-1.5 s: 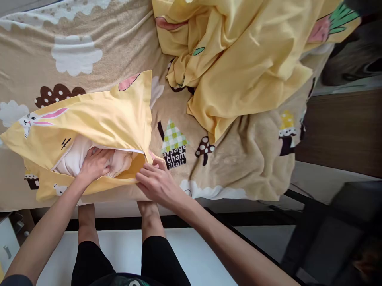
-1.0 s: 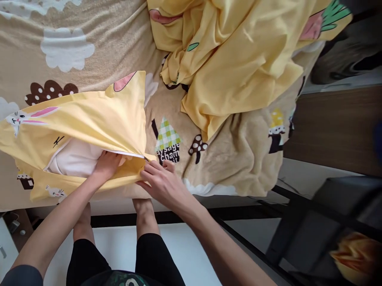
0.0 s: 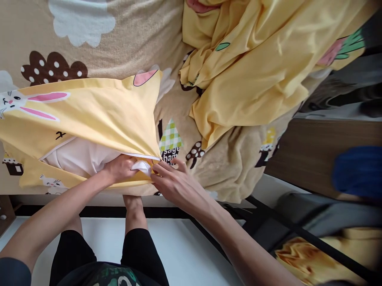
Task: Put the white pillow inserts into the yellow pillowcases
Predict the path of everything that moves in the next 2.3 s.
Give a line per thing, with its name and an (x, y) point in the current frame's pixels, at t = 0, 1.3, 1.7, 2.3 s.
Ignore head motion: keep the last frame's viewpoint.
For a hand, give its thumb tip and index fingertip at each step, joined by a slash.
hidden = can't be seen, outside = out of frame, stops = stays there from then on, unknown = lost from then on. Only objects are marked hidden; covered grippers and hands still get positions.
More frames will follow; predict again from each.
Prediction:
yellow rabbit-print pillowcase: (90, 123) (95, 124) (93, 125) (90, 131)
white pillow insert: (84, 156) (92, 160) (87, 157) (88, 162)
left hand: (137, 167)/(143, 161) (149, 164)/(158, 162) (131, 163)/(137, 165) (84, 194)/(79, 203)
right hand: (156, 173)/(156, 181) (159, 179)/(156, 186) (152, 159)/(151, 156) (155, 171)/(156, 178)

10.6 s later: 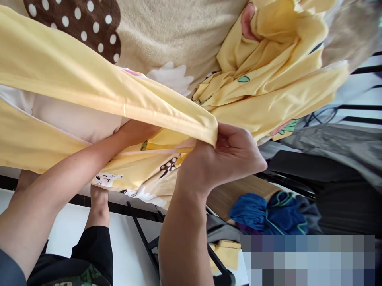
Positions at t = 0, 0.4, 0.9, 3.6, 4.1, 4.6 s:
yellow rabbit-print pillowcase: (84, 87) (76, 87) (76, 94) (84, 96) (94, 104) (97, 108)
white pillow insert: (75, 119) (74, 119) (63, 120) (71, 119) (76, 125) (83, 127)
left hand: (160, 125)/(165, 116) (153, 134)/(157, 121) (107, 148)/(109, 139) outside/(17, 107) unknown
right hand: (205, 125)/(198, 123) (200, 125)/(198, 122) (174, 117)/(169, 121) (142, 161)/(137, 166) (157, 170)/(148, 175) (172, 124)/(164, 128)

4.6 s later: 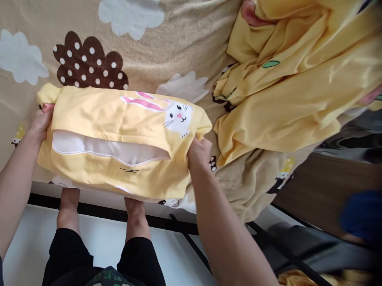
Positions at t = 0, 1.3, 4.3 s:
yellow rabbit-print pillowcase: (119, 131) (117, 125) (116, 117)
white pillow insert: (110, 149) (108, 140) hidden
left hand: (51, 98)/(49, 105) (49, 149)/(43, 153) (25, 145)/(27, 151)
right hand: (198, 129)/(191, 134) (177, 177)/(173, 181) unknown

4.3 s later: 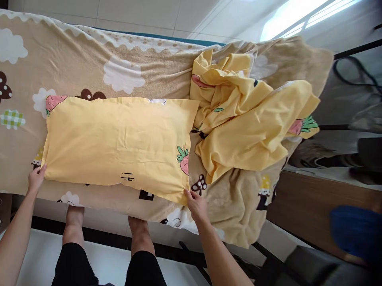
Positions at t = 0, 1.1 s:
yellow rabbit-print pillowcase: (119, 143) (126, 136)
left hand: (45, 165)/(45, 170) (106, 124)/(106, 110)

